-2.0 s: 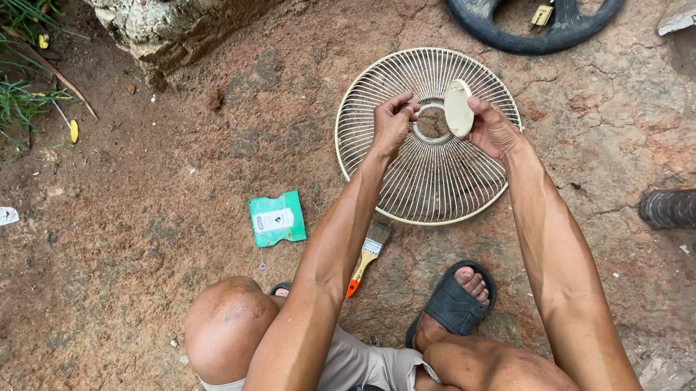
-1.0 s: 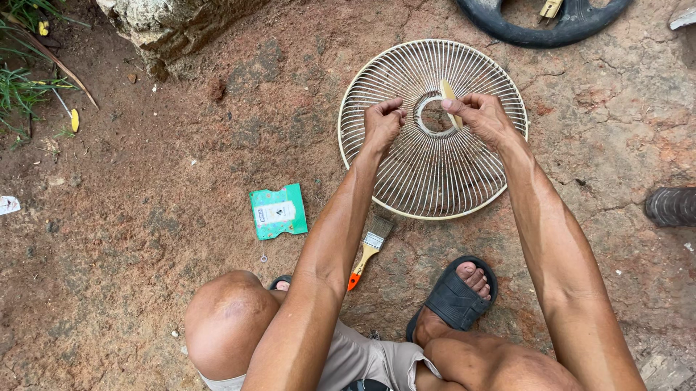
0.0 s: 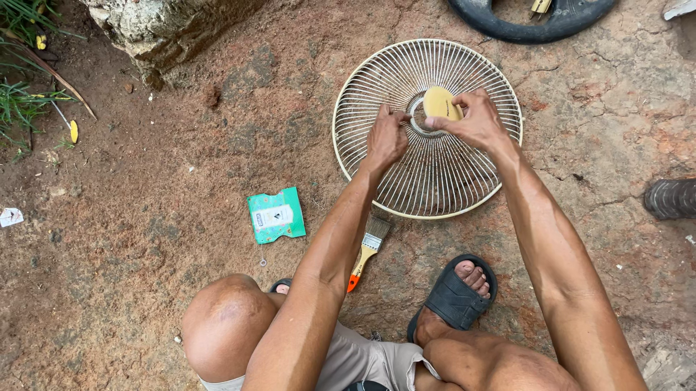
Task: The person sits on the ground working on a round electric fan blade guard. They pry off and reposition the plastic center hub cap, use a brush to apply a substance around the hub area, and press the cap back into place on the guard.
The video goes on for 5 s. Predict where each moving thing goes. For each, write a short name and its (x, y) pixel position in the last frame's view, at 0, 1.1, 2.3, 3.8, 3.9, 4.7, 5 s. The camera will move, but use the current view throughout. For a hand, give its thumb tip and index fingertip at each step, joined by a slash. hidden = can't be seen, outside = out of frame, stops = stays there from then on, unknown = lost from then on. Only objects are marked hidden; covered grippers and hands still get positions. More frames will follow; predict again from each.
round cream plastic hub cap: (440, 105) (440, 105) (430, 111) stops
left hand: (395, 133)/(409, 120) (402, 112)/(410, 101) (410, 121)/(411, 114) (412, 128)/(407, 111) stops
right hand: (427, 125)/(450, 109) (430, 122)/(445, 109) (406, 138)/(442, 102) (410, 137)/(432, 104) (410, 137)/(432, 104) (424, 141)/(437, 100) (422, 142)/(436, 100)

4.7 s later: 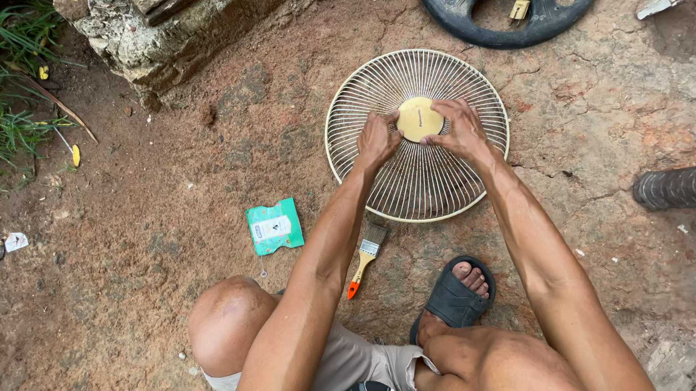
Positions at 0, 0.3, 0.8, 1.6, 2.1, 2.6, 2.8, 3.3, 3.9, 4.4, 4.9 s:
paintbrush with orange-tipped handle: (367, 256) (367, 256) (367, 256) (367, 256) (367, 256) (367, 256) (367, 256) (367, 256) (367, 256) (356, 269) (427, 228)
left hand: (403, 135)/(398, 114) (407, 136)/(398, 118) (403, 136)/(397, 115) (399, 135)/(397, 116) (400, 134)/(398, 120) (401, 135)/(398, 123) (408, 133)/(397, 122) (406, 133)/(396, 122) (404, 132)/(396, 119) (404, 134)/(385, 106) (420, 150)/(422, 90)
right hand: (415, 147)/(426, 106) (413, 148)/(425, 107) (408, 149)/(425, 110) (407, 145)/(428, 105) (410, 150)/(429, 108) (407, 149)/(424, 106) (406, 148)/(420, 105) (406, 150)/(423, 105) (405, 168)/(411, 151) (365, 258)/(355, 248) (427, 242)/(424, 235)

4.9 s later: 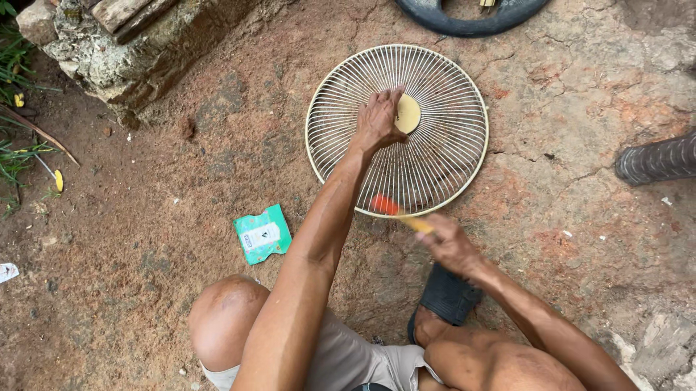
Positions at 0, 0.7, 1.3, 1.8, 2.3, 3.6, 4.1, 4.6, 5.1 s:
round cream plastic hub cap: (403, 113) (406, 117) (350, 97) (339, 94) (360, 99) (367, 108) (361, 106) stops
paintbrush with orange-tipped handle: (414, 223) (445, 80) (404, 91) (402, 98) (432, 83) (427, 76) (432, 72) (399, 100) (414, 92)
left hand: (404, 145)/(400, 85) (407, 149)/(397, 87) (371, 116)/(327, 88) (363, 111)/(318, 80) (381, 121)/(341, 86) (368, 97)/(363, 91) (340, 88)/(374, 91) (336, 89)/(366, 87) (336, 89)/(364, 89)
right hand: (417, 236)/(414, 229) (435, 86)/(440, 80) (391, 83)/(399, 80) (402, 92)/(405, 92) (424, 83)/(423, 82) (418, 73)/(423, 74) (414, 71)/(414, 71) (399, 96)/(400, 94) (403, 90)/(407, 87)

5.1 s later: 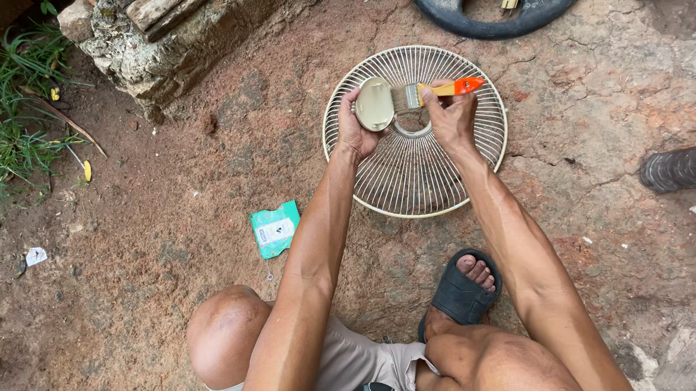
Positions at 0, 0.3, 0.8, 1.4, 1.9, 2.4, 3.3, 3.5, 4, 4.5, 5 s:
round cream plastic hub cap: (374, 104) (382, 105) (382, 107) (382, 105) (379, 103) (384, 99) stops
paintbrush with orange-tipped handle: (433, 92) (428, 89) (433, 81) (417, 95) (416, 108) (431, 84) (413, 108) (413, 102) (424, 81) (437, 71) (446, 82)
left hand: (354, 88)/(382, 89) (360, 88)/(394, 89) (360, 90)/(393, 91) (358, 86)/(394, 90) (356, 88)/(389, 89) (361, 81)/(395, 85) (360, 87)/(388, 91) (362, 86)/(389, 91) (366, 86)/(396, 96) (371, 86)/(400, 96) (374, 86)/(391, 88)
right hand: (421, 90)/(425, 88) (419, 85)/(424, 81) (423, 80)/(429, 78) (403, 92)/(406, 88) (407, 112)/(407, 106) (421, 86)/(422, 80) (401, 114)/(401, 107) (400, 107)/(402, 101) (408, 81)/(411, 79) (424, 66)/(429, 62) (436, 77)/(440, 75)

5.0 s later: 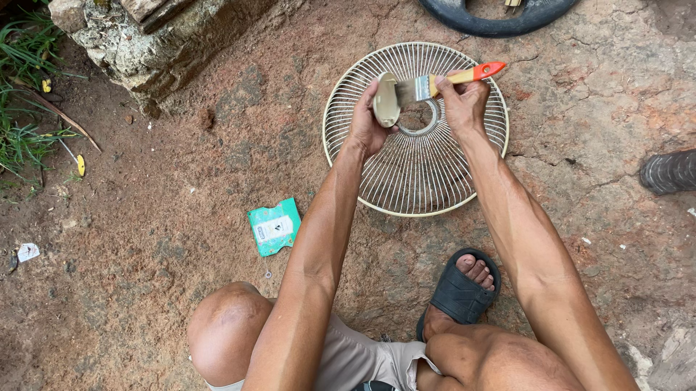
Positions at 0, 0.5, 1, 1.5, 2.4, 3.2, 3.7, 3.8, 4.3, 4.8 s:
round cream plastic hub cap: (386, 100) (396, 100) (407, 101) (393, 101) (400, 102) (401, 102) (395, 102) (389, 103) (385, 105) (380, 106)
paintbrush with orange-tipped handle: (448, 80) (463, 68) (442, 68) (455, 89) (464, 76) (450, 78) (482, 77) (482, 80) (460, 93) (466, 83)
left hand: (375, 82)/(392, 85) (418, 120)/(360, 63) (428, 118)/(370, 64) (417, 120)/(359, 66) (425, 124)/(364, 67) (423, 125)/(364, 67) (415, 121)/(359, 69) (411, 120)/(355, 70) (404, 124)/(353, 73) (402, 124)/(349, 74)
right hand: (438, 75)/(442, 73) (452, 66)/(454, 65) (431, 65)/(433, 67) (445, 87)/(447, 87) (453, 72)/(453, 73) (438, 71)/(441, 72) (468, 72)/(474, 72) (467, 76)/(472, 76) (449, 91)/(455, 90) (454, 81)/(460, 79)

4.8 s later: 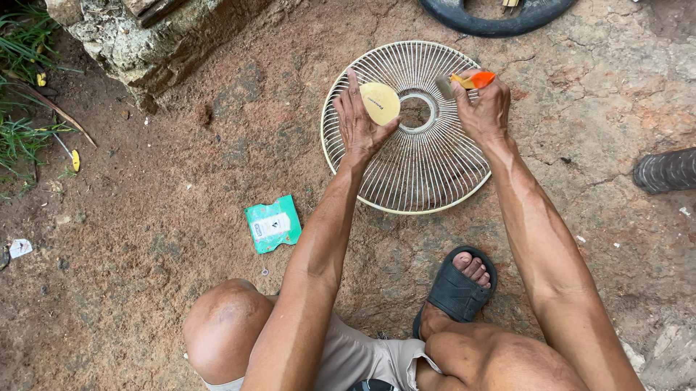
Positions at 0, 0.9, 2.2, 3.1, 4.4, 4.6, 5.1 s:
round cream plastic hub cap: (378, 104) (374, 104) (371, 107) (368, 109) (359, 108) stops
paintbrush with orange-tipped handle: (463, 81) (451, 90) (459, 82) (435, 73) (414, 102) (411, 106) (424, 106)
left hand: (400, 122)/(348, 71) (397, 122)/(342, 72) (392, 124)/(339, 76) (388, 127)/(335, 78) (380, 125)/(327, 82) stops
right hand: (452, 80)/(458, 78) (441, 86)/(451, 93) (443, 79)/(457, 83) (416, 69)/(430, 66) (400, 105)/(404, 100) (404, 114)/(406, 109) (423, 122)/(435, 115)

